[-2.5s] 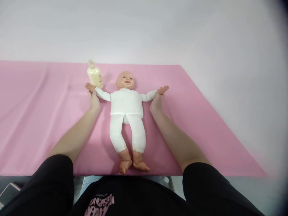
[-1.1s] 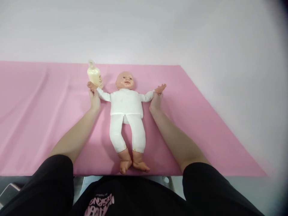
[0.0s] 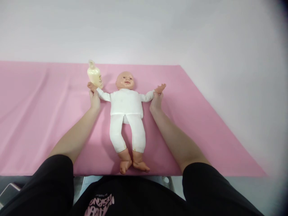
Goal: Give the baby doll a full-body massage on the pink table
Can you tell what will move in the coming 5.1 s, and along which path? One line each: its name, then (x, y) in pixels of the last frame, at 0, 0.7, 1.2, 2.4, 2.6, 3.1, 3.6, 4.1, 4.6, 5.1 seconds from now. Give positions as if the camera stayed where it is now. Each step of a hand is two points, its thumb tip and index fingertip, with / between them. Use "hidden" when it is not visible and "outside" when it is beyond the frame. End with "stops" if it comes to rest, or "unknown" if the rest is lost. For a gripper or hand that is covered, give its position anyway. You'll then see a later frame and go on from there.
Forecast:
left hand: (95, 87)/(95, 86) (117, 99)/(118, 91) (102, 90)/(94, 80) (100, 88)/(92, 81) (92, 88)/(88, 83) (116, 97)/(117, 90) (102, 90)/(95, 81) (110, 93)/(105, 83) (112, 95)/(108, 85) (98, 88)/(88, 82)
right hand: (154, 91)/(159, 85) (136, 98)/(135, 88) (148, 92)/(157, 80) (149, 92)/(159, 82) (154, 92)/(165, 85) (138, 98)/(136, 88) (148, 92)/(159, 82) (142, 94)/(147, 83) (140, 96)/(143, 85) (153, 92)/(164, 83)

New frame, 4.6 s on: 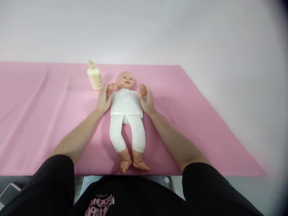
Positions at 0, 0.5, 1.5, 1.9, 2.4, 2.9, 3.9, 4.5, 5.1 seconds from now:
left hand: (112, 95)/(109, 85) (98, 88)/(88, 82) (98, 86)/(89, 82) (111, 95)/(108, 84) (106, 91)/(99, 81) (102, 88)/(95, 82) (96, 89)/(91, 85) (115, 98)/(114, 88) (101, 88)/(96, 84)
right hand: (140, 96)/(143, 85) (153, 92)/(164, 83) (152, 91)/(163, 82) (140, 96)/(143, 85) (143, 94)/(150, 82) (151, 91)/(159, 82) (154, 91)/(164, 83) (138, 98)/(137, 87) (150, 91)/(159, 82)

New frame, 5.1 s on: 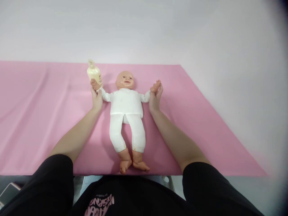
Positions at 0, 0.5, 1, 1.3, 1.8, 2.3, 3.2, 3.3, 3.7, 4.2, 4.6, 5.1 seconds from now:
left hand: (101, 88)/(96, 84) (115, 97)/(113, 86) (95, 88)/(94, 86) (109, 93)/(105, 84) (105, 91)/(101, 83) (101, 89)/(97, 84) (110, 93)/(106, 86) (110, 93)/(106, 86) (111, 93)/(109, 86) (112, 94)/(104, 83) (117, 101)/(116, 93) (113, 94)/(110, 84)
right hand: (150, 90)/(159, 81) (137, 98)/(136, 87) (155, 91)/(165, 83) (141, 94)/(146, 82) (146, 92)/(156, 81) (146, 92)/(160, 83) (142, 92)/(145, 85) (142, 93)/(145, 85) (141, 94)/(142, 87) (141, 93)/(150, 83) (138, 98)/(142, 86) (141, 94)/(145, 83)

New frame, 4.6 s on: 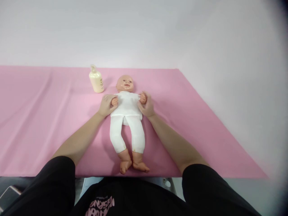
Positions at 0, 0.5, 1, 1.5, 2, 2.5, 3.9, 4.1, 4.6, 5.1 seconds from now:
left hand: (118, 104)/(116, 96) (113, 97)/(111, 87) (112, 98)/(110, 92) (117, 102)/(111, 88) (113, 98)/(115, 90) (112, 99)/(112, 91) (114, 98)/(112, 90) (114, 98)/(109, 88) (119, 105)/(116, 94) (114, 97)/(112, 87)
right hand: (138, 101)/(142, 89) (140, 96)/(144, 86) (141, 97)/(141, 92) (140, 98)/(152, 85) (142, 96)/(144, 84) (142, 96)/(143, 87) (140, 95)/(142, 87) (141, 96)/(146, 85) (137, 102)/(144, 88) (140, 96)/(141, 88)

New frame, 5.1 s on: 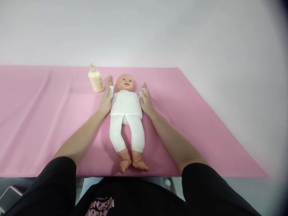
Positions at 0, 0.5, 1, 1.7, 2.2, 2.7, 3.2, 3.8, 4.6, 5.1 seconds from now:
left hand: (114, 96)/(111, 86) (112, 97)/(108, 89) (112, 96)/(99, 84) (113, 96)/(107, 85) (112, 97)/(109, 90) (114, 97)/(103, 84) (117, 100)/(112, 93) (114, 96)/(110, 87) (115, 98)/(105, 85) (116, 99)/(111, 89)
right hand: (140, 96)/(141, 87) (139, 96)/(140, 89) (140, 97)/(153, 84) (140, 96)/(145, 85) (141, 96)/(141, 88) (141, 95)/(151, 84) (139, 100)/(145, 86) (139, 96)/(142, 87) (141, 96)/(155, 83) (138, 99)/(143, 86)

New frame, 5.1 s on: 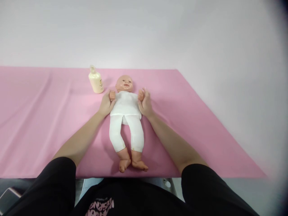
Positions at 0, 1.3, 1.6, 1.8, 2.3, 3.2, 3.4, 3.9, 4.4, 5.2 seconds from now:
left hand: (115, 100)/(111, 90) (117, 103)/(113, 97) (116, 99)/(112, 90) (114, 97)/(107, 86) (110, 98)/(107, 90) (112, 97)/(109, 92) (112, 98)/(108, 91) (115, 102)/(110, 91) (113, 96)/(107, 85) (115, 97)/(103, 84)
right hand: (138, 100)/(143, 88) (135, 102)/(138, 93) (136, 100)/(139, 88) (140, 96)/(144, 85) (140, 96)/(140, 87) (139, 97)/(140, 91) (139, 97)/(140, 91) (139, 100)/(147, 90) (139, 97)/(142, 86) (140, 97)/(149, 84)

